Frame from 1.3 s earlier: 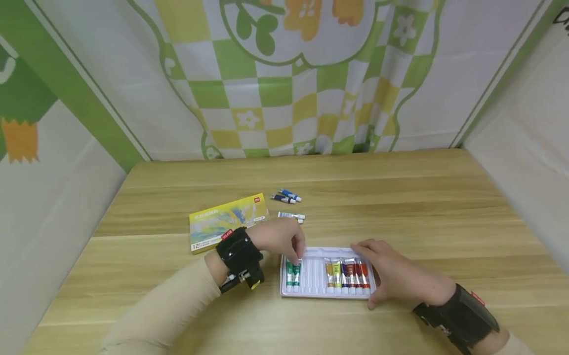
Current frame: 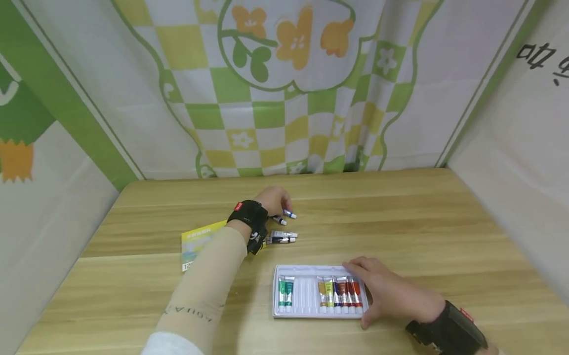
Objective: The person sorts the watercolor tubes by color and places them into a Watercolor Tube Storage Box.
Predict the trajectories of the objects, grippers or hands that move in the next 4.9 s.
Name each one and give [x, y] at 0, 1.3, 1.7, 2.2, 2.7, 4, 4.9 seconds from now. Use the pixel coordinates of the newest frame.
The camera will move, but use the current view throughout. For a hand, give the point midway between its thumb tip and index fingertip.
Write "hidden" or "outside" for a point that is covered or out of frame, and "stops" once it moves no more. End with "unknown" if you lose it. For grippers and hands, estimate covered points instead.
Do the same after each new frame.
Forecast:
light blue paint tube: [287, 212] [285, 235] [296, 256] [293, 265] [294, 279] [295, 288] [295, 289]
left hand: [278, 213] [274, 235] [281, 253] [282, 261] [291, 262] [293, 290] [290, 271]

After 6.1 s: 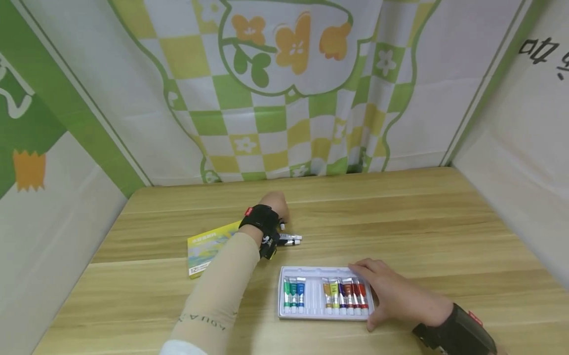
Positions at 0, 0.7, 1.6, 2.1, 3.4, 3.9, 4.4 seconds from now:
dark blue paint tube: [283, 224] [292, 213] [301, 256] [307, 286] stops
left hand: [276, 217] [291, 208] [295, 246] [300, 273] [299, 291] [299, 293] [285, 259]

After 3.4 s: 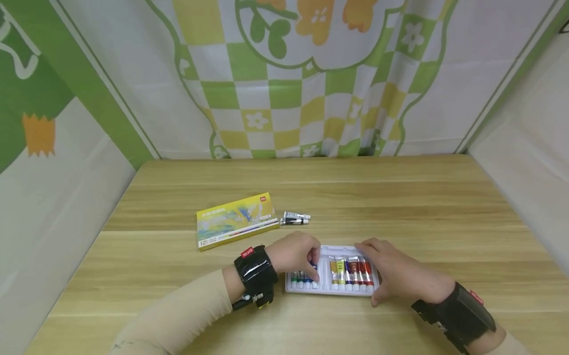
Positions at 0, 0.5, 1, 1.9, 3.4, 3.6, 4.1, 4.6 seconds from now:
white paint tube: [298, 215] [298, 215] [298, 215] [301, 219] [302, 240] [309, 247] [317, 263] [320, 267]
left hand: [308, 271] [307, 273] [294, 240] [289, 219] [293, 239] [301, 248] [308, 257] [313, 259]

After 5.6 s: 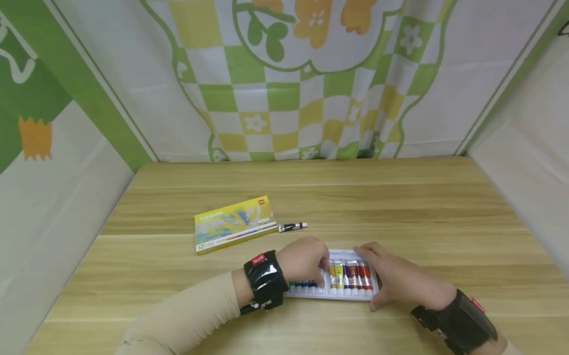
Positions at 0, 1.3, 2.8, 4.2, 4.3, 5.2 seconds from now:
black paint tube: [293, 227] [296, 232] [300, 228] [325, 272] stops
left hand: [315, 278] [287, 233] [290, 229] [320, 258] [321, 258] [322, 269]

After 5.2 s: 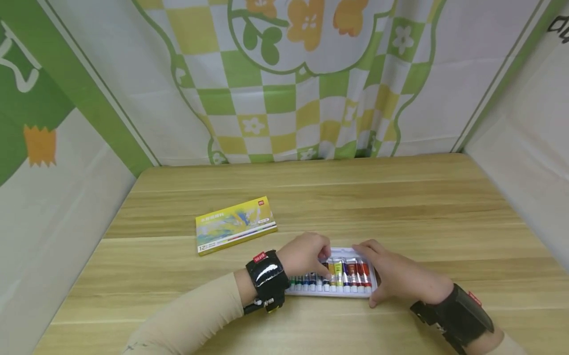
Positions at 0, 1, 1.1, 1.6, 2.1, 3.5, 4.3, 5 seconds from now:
white plastic paint tray: [331, 272] [331, 272] [331, 272] [331, 271] [329, 258] [331, 254] stops
black paint tube: [326, 273] [326, 273] [326, 274] [326, 273] [324, 255] stops
left hand: [321, 267] [320, 270] [320, 270] [320, 271] [303, 255] [298, 263] [300, 260] [303, 259]
right hand: [349, 271] [344, 280] [344, 280] [344, 277] [344, 261] [316, 251] [315, 249] [330, 246]

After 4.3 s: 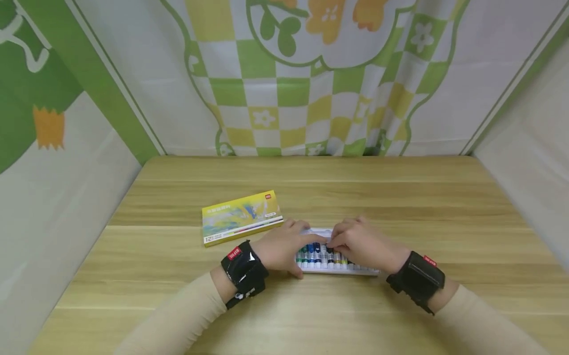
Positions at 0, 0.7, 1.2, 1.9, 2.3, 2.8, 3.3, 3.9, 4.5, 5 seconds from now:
left hand: [307, 257] [310, 256] [311, 254] [311, 255] [310, 254] [310, 254] [307, 251] [300, 256] [299, 246] [298, 230]
right hand: [322, 246] [337, 244] [347, 246] [357, 245] [363, 245] [343, 243] [337, 242] [352, 251] [343, 250] [353, 253]

